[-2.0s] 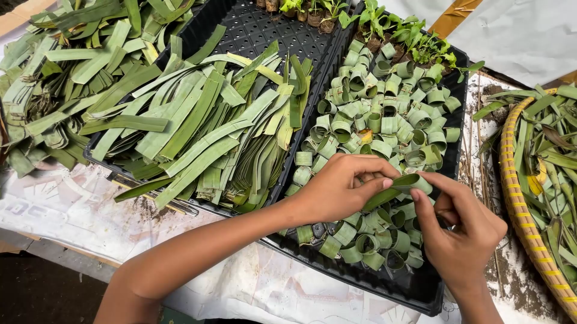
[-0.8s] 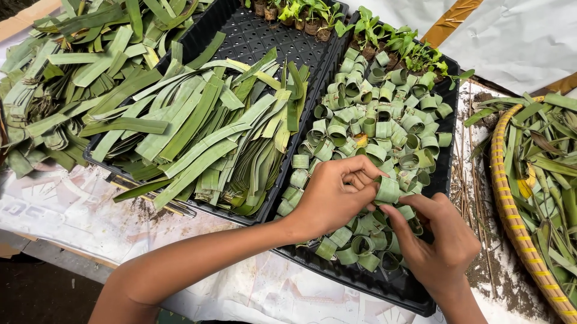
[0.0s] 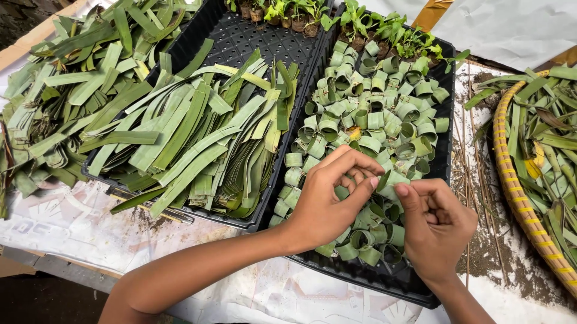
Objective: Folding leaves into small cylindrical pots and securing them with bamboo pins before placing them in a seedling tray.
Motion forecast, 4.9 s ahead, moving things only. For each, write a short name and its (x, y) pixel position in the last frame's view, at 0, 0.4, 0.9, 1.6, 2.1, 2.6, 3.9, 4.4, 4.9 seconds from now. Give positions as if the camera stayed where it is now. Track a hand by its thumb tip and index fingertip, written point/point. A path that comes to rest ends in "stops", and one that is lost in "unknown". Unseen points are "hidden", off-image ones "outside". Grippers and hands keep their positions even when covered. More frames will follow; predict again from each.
green leaf strip rolled into a pot: (392, 184) (387, 173) (382, 169) (387, 185) (388, 182) (387, 180) (390, 179) (380, 165) (375, 172)
left hand: (375, 179)/(382, 175) (382, 182)/(380, 176) (378, 178)/(377, 173) (379, 199)/(384, 194) (365, 192)/(382, 191) (364, 187)/(382, 189) (375, 190)/(386, 187) (373, 178)/(378, 173) (366, 184)/(371, 187)
right hand: (401, 187)/(399, 199) (390, 189)/(392, 190) (386, 192)/(380, 189) (388, 204)/(384, 215) (391, 200)/(390, 213) (388, 195)/(382, 213) (388, 195)/(386, 213) (388, 187)/(383, 186) (379, 191)/(374, 200)

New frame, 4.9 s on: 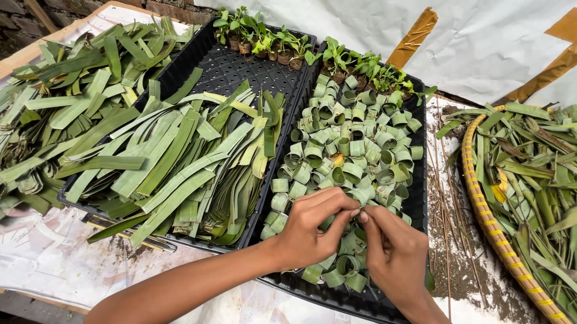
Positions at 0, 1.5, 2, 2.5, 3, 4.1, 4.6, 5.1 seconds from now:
green leaf strip rolled into a pot: (360, 197) (357, 211) (360, 207) (360, 204) (354, 207) (357, 198) stops
left hand: (352, 210)/(356, 212) (354, 207)/(358, 212) (358, 212)/(365, 213) (355, 204)/(359, 208) (350, 203)/(358, 210) (356, 208)/(353, 199) (358, 211)/(353, 206) (358, 214)/(360, 196)
right hand: (364, 216)/(359, 225) (365, 222)/(365, 235) (366, 215)/(366, 234) (368, 217)/(364, 223) (363, 214)/(363, 232) (371, 210)/(366, 209) (367, 210)/(363, 213) (372, 207)/(369, 206)

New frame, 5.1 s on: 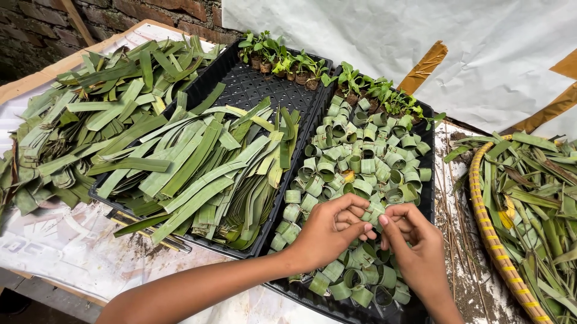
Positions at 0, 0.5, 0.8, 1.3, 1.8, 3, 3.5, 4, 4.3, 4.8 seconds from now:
left hand: (369, 228)/(373, 211) (374, 231)/(379, 216) (392, 253)/(397, 256) (432, 256)/(434, 263) (443, 249)/(442, 253) (318, 170)/(328, 165) (401, 228)/(406, 226) (437, 262)/(441, 267) (436, 258)/(439, 263) (431, 262)/(437, 269)
right hand: (383, 223)/(380, 222) (455, 207)/(455, 212) (447, 253)/(464, 257) (464, 258)/(469, 262) (523, 259)/(519, 272) (539, 255)/(531, 266) (487, 297)/(491, 299) (438, 284)/(448, 291) (452, 284)/(458, 292) (427, 268)/(438, 274)

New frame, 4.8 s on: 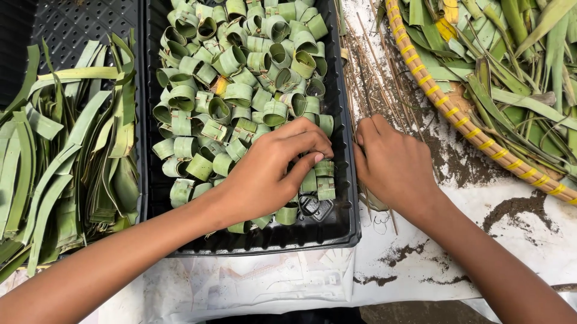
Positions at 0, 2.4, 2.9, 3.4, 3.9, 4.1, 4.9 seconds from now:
long thin bamboo stick: hidden (367, 63) (367, 63) (367, 63) (367, 63) (367, 63) (382, 72)

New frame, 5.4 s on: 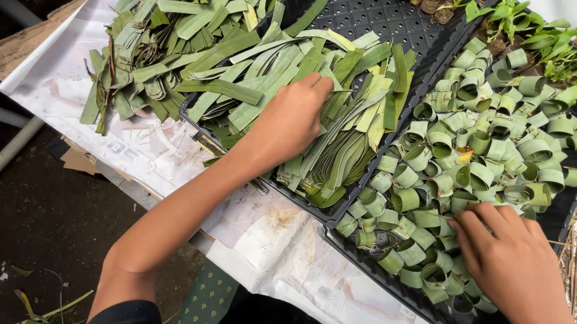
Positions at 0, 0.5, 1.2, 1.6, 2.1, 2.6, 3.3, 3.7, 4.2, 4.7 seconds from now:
long green leaf strip: (326, 97) (352, 133) (543, 216) (561, 220) (556, 221) (540, 210) (536, 200) (531, 193) (557, 209) outside
long thin bamboo stick: (554, 241) (555, 241) outside outside outside outside outside outside stops
left hand: (298, 110)/(318, 106) (378, 101)/(406, 117) (550, 193)/(548, 213) (558, 206)/(557, 205) (541, 221)/(558, 214) (526, 192)/(526, 194) (518, 188)/(519, 196) (503, 180)/(509, 181) (542, 200)/(547, 203) (560, 222)/(557, 215)
right hand: (455, 228)/(469, 226) (430, 201)/(436, 176) (554, 216)/(560, 214) outside (566, 223)/outside (543, 211)/(566, 198) (540, 211)/(555, 187) (514, 225)/(539, 214) (545, 218)/(546, 217) (561, 219)/(559, 216)

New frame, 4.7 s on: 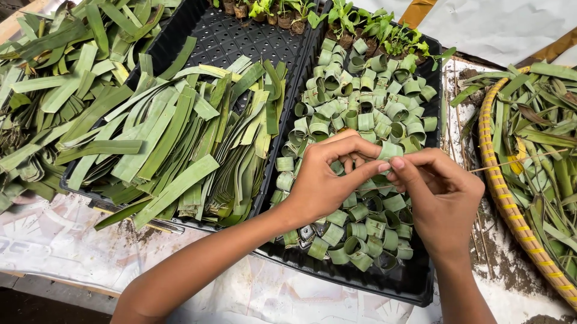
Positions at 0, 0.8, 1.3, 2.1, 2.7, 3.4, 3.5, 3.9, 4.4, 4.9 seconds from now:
long green leaf strip: (390, 153) (366, 127) (364, 133) (370, 140) (376, 152) (375, 148) (376, 150) (385, 159) (384, 152) (374, 151)
long thin bamboo stick: (491, 167) (462, 182) (490, 219) (475, 245) (469, 255) (471, 252) (472, 255) (471, 263) (479, 248) (478, 222)
left hand: (385, 166)/(384, 160) (360, 135)/(362, 131) (360, 139)/(360, 135) (367, 152)/(363, 144) (375, 169)/(370, 163) (372, 163)/(369, 154) (375, 165)/(371, 157) (381, 176)/(379, 167) (375, 169)/(380, 159) (366, 149)/(375, 150)
right hand: (394, 162)/(394, 160) (381, 181)/(372, 178) (403, 153)/(396, 147) (387, 169)/(374, 157) (388, 174)/(378, 181) (386, 174)/(375, 168) (389, 175)/(379, 168) (391, 177)/(385, 198) (395, 171)/(387, 173) (391, 162)/(384, 168)

